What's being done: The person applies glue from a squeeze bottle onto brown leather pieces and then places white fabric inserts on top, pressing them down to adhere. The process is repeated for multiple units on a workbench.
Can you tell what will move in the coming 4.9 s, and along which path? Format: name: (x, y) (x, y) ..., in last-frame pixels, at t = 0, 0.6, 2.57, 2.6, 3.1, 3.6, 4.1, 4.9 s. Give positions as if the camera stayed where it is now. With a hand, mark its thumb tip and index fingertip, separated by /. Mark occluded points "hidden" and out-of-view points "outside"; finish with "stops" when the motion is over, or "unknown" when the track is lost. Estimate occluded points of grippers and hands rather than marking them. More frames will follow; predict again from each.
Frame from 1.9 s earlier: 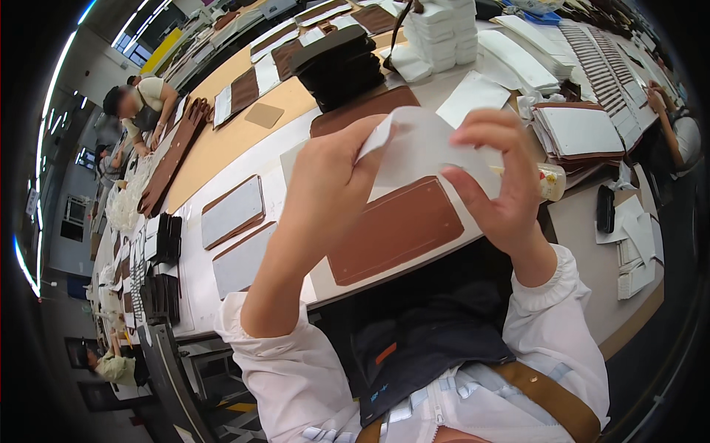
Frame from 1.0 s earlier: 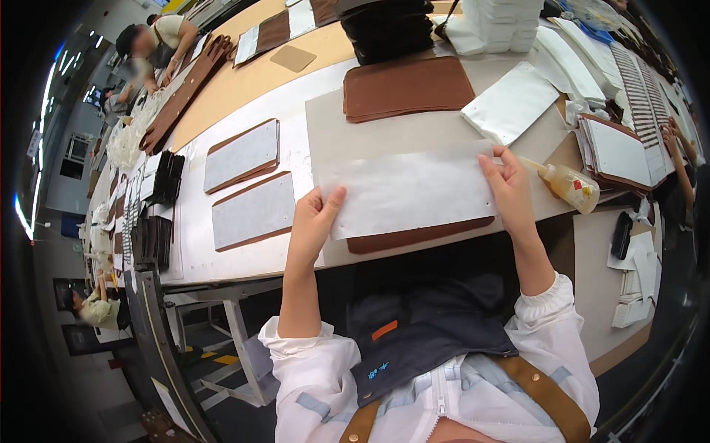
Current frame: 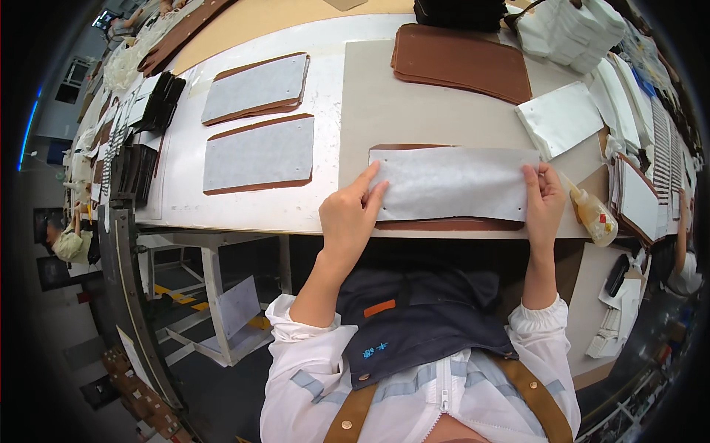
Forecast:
left hand: (384, 185)/(375, 165) (385, 186)/(375, 167) (376, 189)/(367, 164) (375, 189)/(367, 164) (378, 193)/(364, 163) (381, 196)/(367, 163) (389, 204)/(371, 159) (385, 212)/(365, 166)
right hand: (528, 165)/(524, 168) (519, 174)/(524, 166) (512, 184)/(516, 175) (512, 184)/(517, 175) (514, 186)/(517, 175) (518, 184)/(517, 173) (524, 182)/(526, 167) (393, 216)/(398, 162)

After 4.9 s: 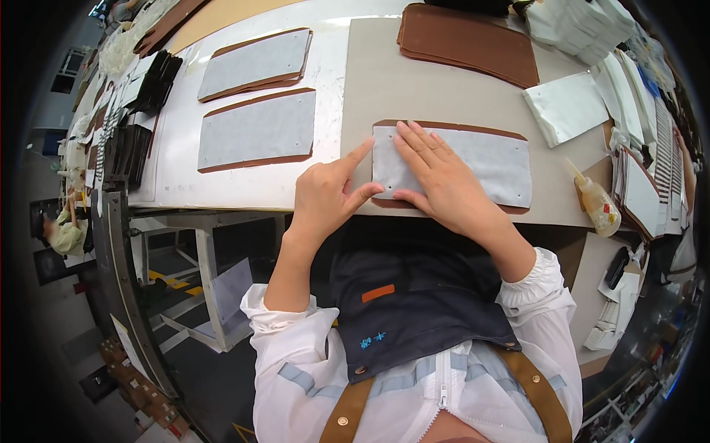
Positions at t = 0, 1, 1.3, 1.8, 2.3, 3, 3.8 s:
left hand: (388, 190)/(368, 143) (370, 189)/(362, 181) (376, 190)/(362, 189) (377, 206)/(366, 182) (374, 192)/(365, 187) (379, 228)/(381, 193) (379, 228)/(374, 182)
right hand: (396, 194)/(403, 138) (388, 241)/(395, 165) (397, 238)/(401, 168) (406, 247)/(399, 178) (407, 247)/(398, 178) (408, 246)/(394, 183) (415, 251)/(420, 176)

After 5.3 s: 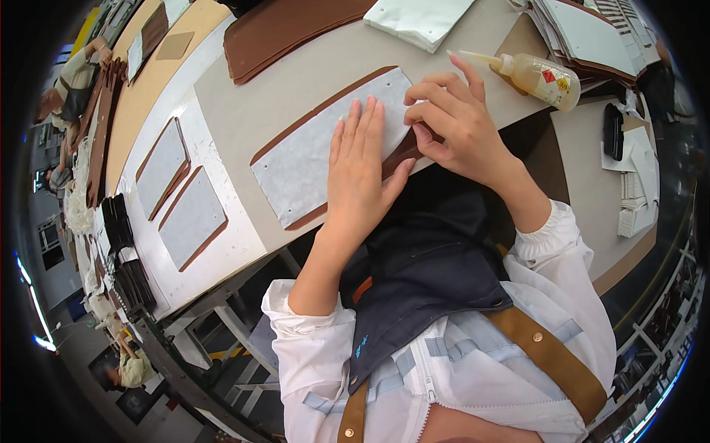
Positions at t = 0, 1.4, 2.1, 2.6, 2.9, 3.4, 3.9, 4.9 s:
white fabric insert: (327, 150) (364, 137) (348, 148) (317, 160) (316, 162) (302, 168) (305, 166) (301, 172)
left hand: (404, 160)/(381, 104) (438, 189)/(430, 122) (368, 230)/(323, 188) (294, 235)/(261, 214) (327, 234)/(285, 210) (333, 233)/(297, 211) (347, 236)/(311, 213) (317, 228)/(284, 206)
right hand: (423, 124)/(420, 124) (469, 131)/(459, 123) (411, 198)/(399, 161) (343, 115)/(327, 91) (344, 116)/(329, 106) (322, 196)/(289, 187) (320, 206)/(284, 202) (315, 122)/(305, 119)

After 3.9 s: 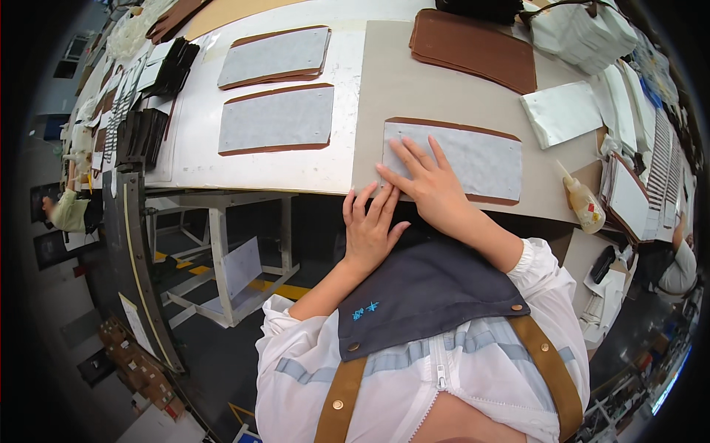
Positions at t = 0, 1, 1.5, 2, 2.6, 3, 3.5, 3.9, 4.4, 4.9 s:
white fabric insert: (455, 161) (455, 163) (468, 164) (457, 167) (464, 154) (275, 48) (290, 51) stops
brown leather piece: (455, 161) (449, 160) (459, 162) (447, 154) (458, 153) (275, 50) (290, 51) stops
glue squeeze bottle: (584, 204) (584, 204) (584, 204) (584, 204) (584, 204) (582, 201) (574, 202) (590, 207) (577, 189) (566, 188)
left hand: (406, 222)/(395, 188) (393, 202)/(386, 169) (398, 158)/(398, 151) (399, 159)/(399, 153) (375, 137)/(382, 124) (219, 50)/(220, 52) (311, 64)/(311, 66) (427, 126)/(424, 117) (437, 118)/(431, 114) (427, 159)/(429, 117)
right hand: (406, 188)/(384, 166) (444, 129)/(442, 123) (472, 140)/(471, 125) (448, 158)/(443, 135) (489, 159)/(501, 144) (593, 205)/(603, 198) (580, 222)/(597, 215) (596, 224)/(606, 212) (589, 199)/(601, 188) (576, 192)/(589, 188)

